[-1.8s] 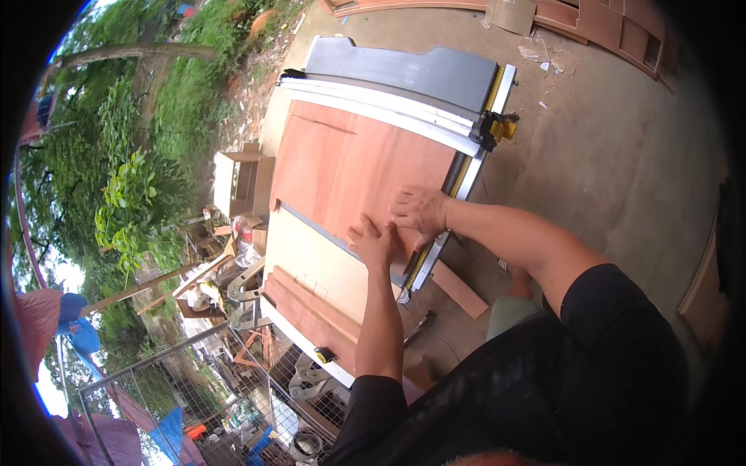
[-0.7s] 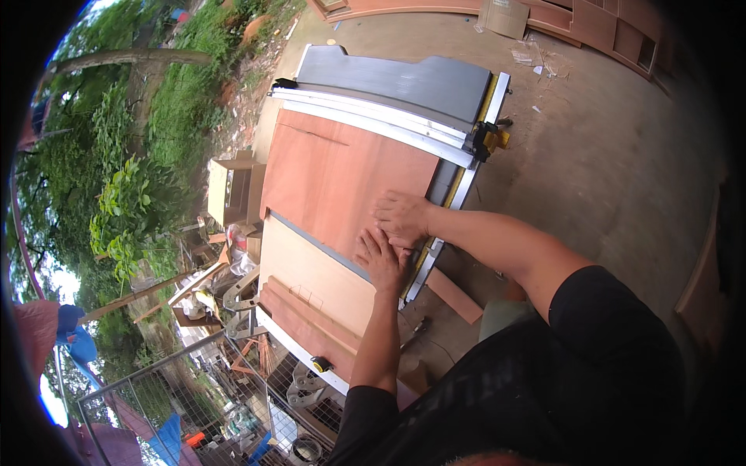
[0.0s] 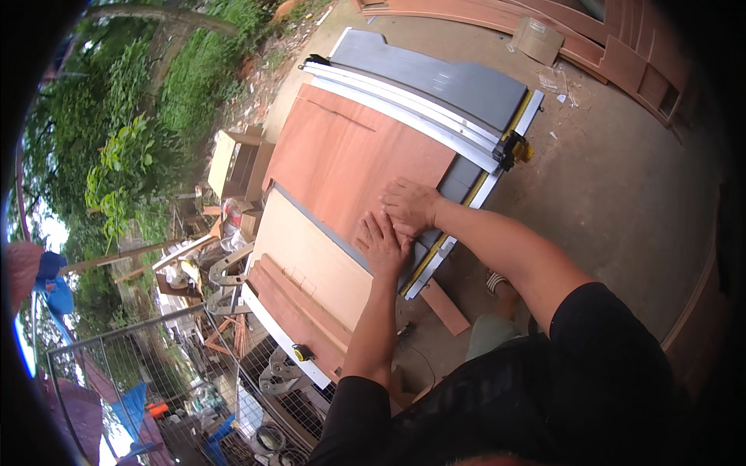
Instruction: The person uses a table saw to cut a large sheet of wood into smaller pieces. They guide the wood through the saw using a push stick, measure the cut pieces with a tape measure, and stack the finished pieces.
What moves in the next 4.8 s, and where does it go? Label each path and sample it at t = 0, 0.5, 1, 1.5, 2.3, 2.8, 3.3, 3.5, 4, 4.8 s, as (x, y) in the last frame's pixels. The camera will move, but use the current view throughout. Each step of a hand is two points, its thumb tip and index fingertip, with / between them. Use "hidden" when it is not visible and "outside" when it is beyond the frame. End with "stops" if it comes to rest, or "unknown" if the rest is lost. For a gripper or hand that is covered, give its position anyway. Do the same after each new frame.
long wooden push stick: (305, 301) (305, 301) (309, 282) (298, 255) (552, 243) (560, 246) (565, 255) (564, 252) (554, 248) (549, 251)
left hand: (412, 234)/(383, 210) (431, 215)/(392, 198) (436, 216)/(399, 194) (425, 215)/(392, 197) (424, 210)/(378, 200) stops
right hand: (398, 223)/(391, 207) (350, 263)/(342, 257) (359, 323)/(346, 309) (330, 285)/(313, 257) (599, 327)/(601, 287) (631, 344)/(612, 286) (626, 359)/(623, 320) (630, 345)/(621, 312) (616, 346)/(611, 317) (609, 343)/(605, 316)

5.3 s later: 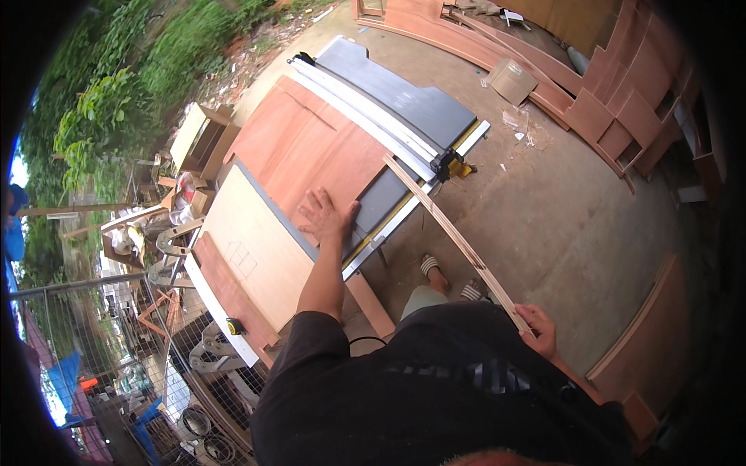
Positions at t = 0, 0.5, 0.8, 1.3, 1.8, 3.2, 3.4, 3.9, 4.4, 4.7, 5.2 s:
large reddish plywood sheet: hidden (300, 149) (299, 149) (293, 150) (290, 148) (288, 130) (283, 128) (276, 124) (263, 131) (258, 128) (251, 131)
long wooden push stick: (462, 242) (459, 236) (457, 233) (457, 230) (452, 228) (430, 213) (429, 209) (422, 201) (413, 182) (411, 171) (400, 147)
right hand: (522, 334)/(517, 309) (523, 327)/(517, 303) (522, 325)/(516, 300) (520, 323)/(515, 296) (515, 321)/(509, 294) (489, 303)/(486, 274) (489, 298)/(484, 269) (485, 289)/(479, 259) (483, 258)/(475, 230) (484, 243)/(476, 215) (478, 205)/(470, 182)

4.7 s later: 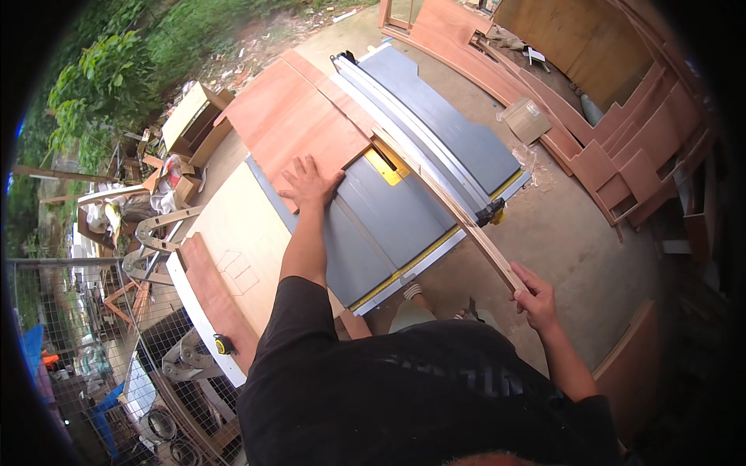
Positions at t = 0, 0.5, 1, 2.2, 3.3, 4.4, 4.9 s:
large reddish plywood sheet: (295, 128) (289, 127) (289, 125) (275, 131) (289, 163) (272, 245) (272, 245)
long wooden push stick: (457, 212) (436, 189) (415, 189) (373, 133) (402, 83) (387, 47) (425, 58)
narrow reddish plywood strip: (329, 89) (314, 86) (309, 97) (263, 97) (275, 88) (312, 67) (315, 66)
left hand: (343, 174)/(307, 156) (340, 166)/(304, 149) (338, 167)/(305, 149) (298, 165)/(269, 166) (268, 212)/(261, 221) (304, 73)/(293, 78) (320, 63)/(322, 68)
right hand: (519, 294)/(513, 266) (521, 259)/(513, 233) (526, 246)/(510, 217) (498, 123)/(463, 104) (499, 57)/(461, 46) outside/(442, 5) (507, 7)/(480, 9)

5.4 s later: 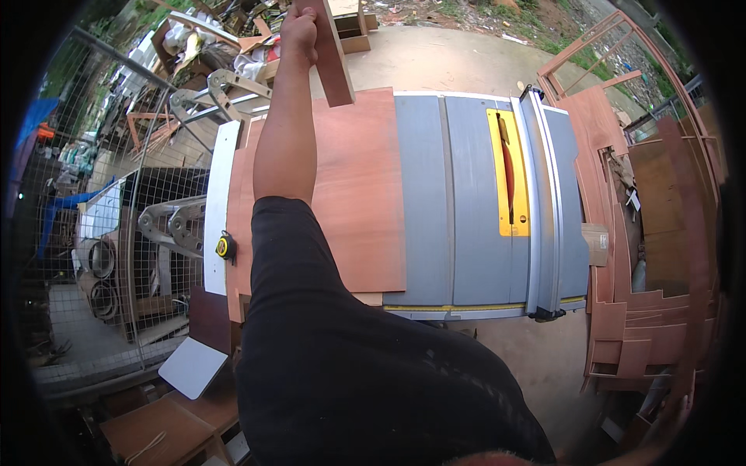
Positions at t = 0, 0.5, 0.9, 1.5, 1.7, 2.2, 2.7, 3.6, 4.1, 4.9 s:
large reddish plywood sheet: (356, 186) (356, 186) (356, 186) (356, 186) (356, 186) (357, 185) (390, 183) (450, 317) (442, 314) (454, 311)
long wooden push stick: (695, 250) (680, 312) (603, 318) (340, 206) (297, 215) (281, 222) stops
narrow reddish plywood strip: (326, 41) (267, 194) (279, 197) (282, 208) (280, 217) hidden hidden hidden hidden hidden
left hand: (311, 7)/(312, 2) (283, 231)/(259, 222) (299, 233)/(273, 228) (298, 239)/(277, 228) (313, 249)/(302, 232) (311, 262)/(291, 241) (342, 228)/(334, 231) (404, 370)/(398, 358) (416, 299)/(385, 271) (440, 286)/(415, 242)

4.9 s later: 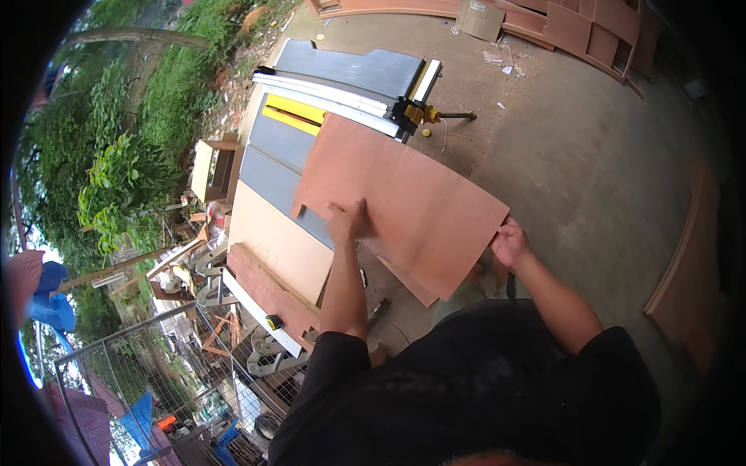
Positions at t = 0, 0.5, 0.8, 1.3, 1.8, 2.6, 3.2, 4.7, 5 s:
large reddish plywood sheet: (399, 198) (397, 195) (397, 195) (387, 190) (381, 186) (370, 184) (372, 181) (351, 173) (343, 169)
left hand: (363, 202)/(325, 205) (366, 199)/(329, 202) (365, 198)/(328, 202) (357, 193)/(322, 198) (350, 189)/(316, 194) (335, 181)/(303, 189) (353, 196)/(323, 203) (345, 194)/(316, 197) (337, 189)/(308, 192)
right hand: (498, 228)/(490, 206) (497, 225)/(495, 219) (486, 243)/(488, 252) (476, 237)/(479, 246) (470, 231)/(472, 239) (450, 221)/(454, 229) (437, 224)/(441, 227) (419, 217)/(426, 223) (408, 210)/(415, 216)

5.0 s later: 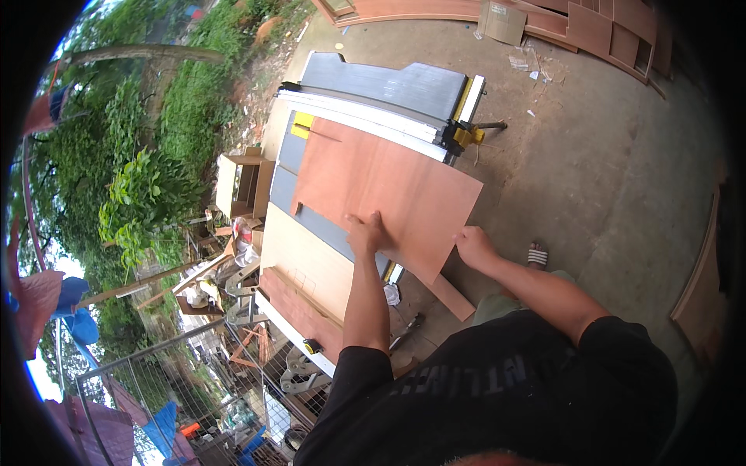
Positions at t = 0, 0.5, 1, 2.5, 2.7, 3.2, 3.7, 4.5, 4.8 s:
large reddish plywood sheet: (385, 193) (375, 189) (370, 186) (351, 174) (347, 177) (336, 174) (344, 175) (351, 175) (351, 176)
long wooden push stick: (309, 303) (309, 303) (309, 303) (309, 303) (309, 303) (309, 303) (317, 296) (550, 232) (535, 231)
left hand: (378, 213)/(346, 216) (366, 208)/(337, 212) (396, 227)/(364, 241) (391, 207)/(366, 209) (426, 217)/(387, 201) (434, 197)/(394, 184) (432, 204)/(394, 191) (418, 207)/(377, 202) (418, 208)/(377, 203)
right hand: (454, 236)/(460, 242) (441, 228)/(448, 235) (443, 213)/(450, 222) (427, 184)/(430, 193) (429, 181)/(440, 189) (355, 336)/(340, 323) (342, 317)/(328, 295) (617, 334)/(608, 288) (609, 320)/(597, 277)

